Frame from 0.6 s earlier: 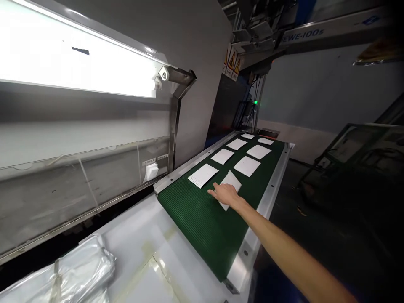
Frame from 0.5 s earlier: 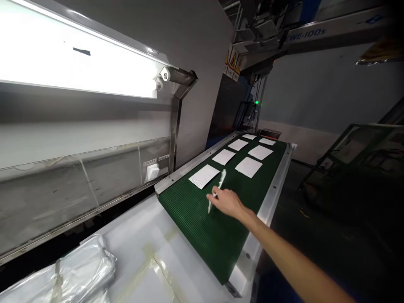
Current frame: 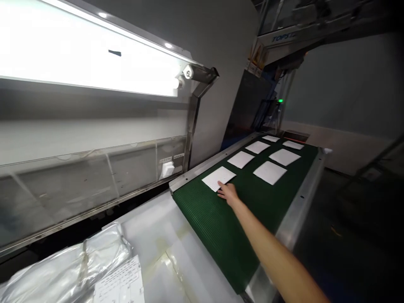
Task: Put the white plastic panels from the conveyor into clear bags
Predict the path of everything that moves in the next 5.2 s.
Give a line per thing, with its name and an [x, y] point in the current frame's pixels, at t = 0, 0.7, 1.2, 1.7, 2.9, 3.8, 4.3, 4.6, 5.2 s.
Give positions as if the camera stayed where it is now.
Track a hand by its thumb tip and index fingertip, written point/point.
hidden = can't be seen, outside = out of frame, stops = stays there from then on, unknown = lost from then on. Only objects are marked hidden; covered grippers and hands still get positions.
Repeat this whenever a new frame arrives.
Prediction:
white plastic panel: [198, 259] outside outside outside outside outside outside outside outside
white plastic panel: [218, 178] outside outside outside outside outside outside outside outside
right hand: [216, 180]/[216, 179] outside outside outside outside outside/[133, 270] outside/[131, 273] outside/[130, 271] outside

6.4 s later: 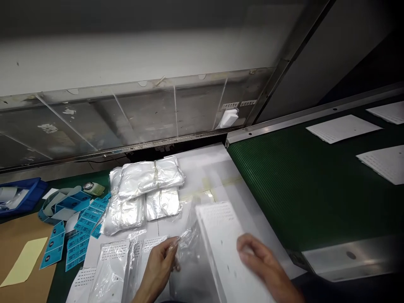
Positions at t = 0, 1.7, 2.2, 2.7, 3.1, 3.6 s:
white plastic panel: [227, 255] hidden [175, 283] [143, 274] hidden hidden
white plastic panel: [230, 254] hidden [173, 283] [142, 274] [149, 260] [149, 260]
clear plastic bag: [189, 244] hidden [173, 281] [143, 272] [151, 259] [151, 259]

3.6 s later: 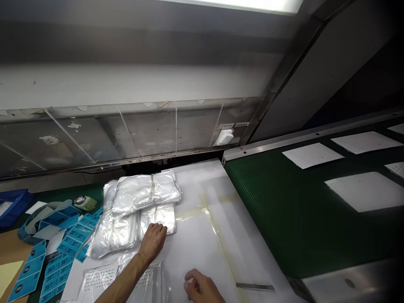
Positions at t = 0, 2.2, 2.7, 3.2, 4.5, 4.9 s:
white plastic panel: [366, 190] outside [277, 226] [175, 241] [200, 286] [203, 282]
white plastic panel: [312, 155] [312, 155] [312, 155] [273, 145] [198, 280] [200, 283]
right hand: [186, 282]/[185, 283] [365, 179]/[370, 182] [305, 171]/[303, 171] [282, 147]/[281, 140] [204, 285]/[208, 266] [210, 280]/[212, 264]

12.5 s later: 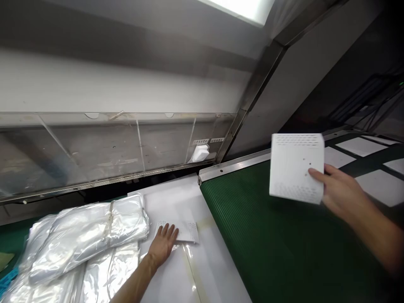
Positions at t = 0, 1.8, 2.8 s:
white plastic panel: [179, 231] outside outside
left hand: [170, 240]/[180, 230] outside [121, 291]/[119, 295]

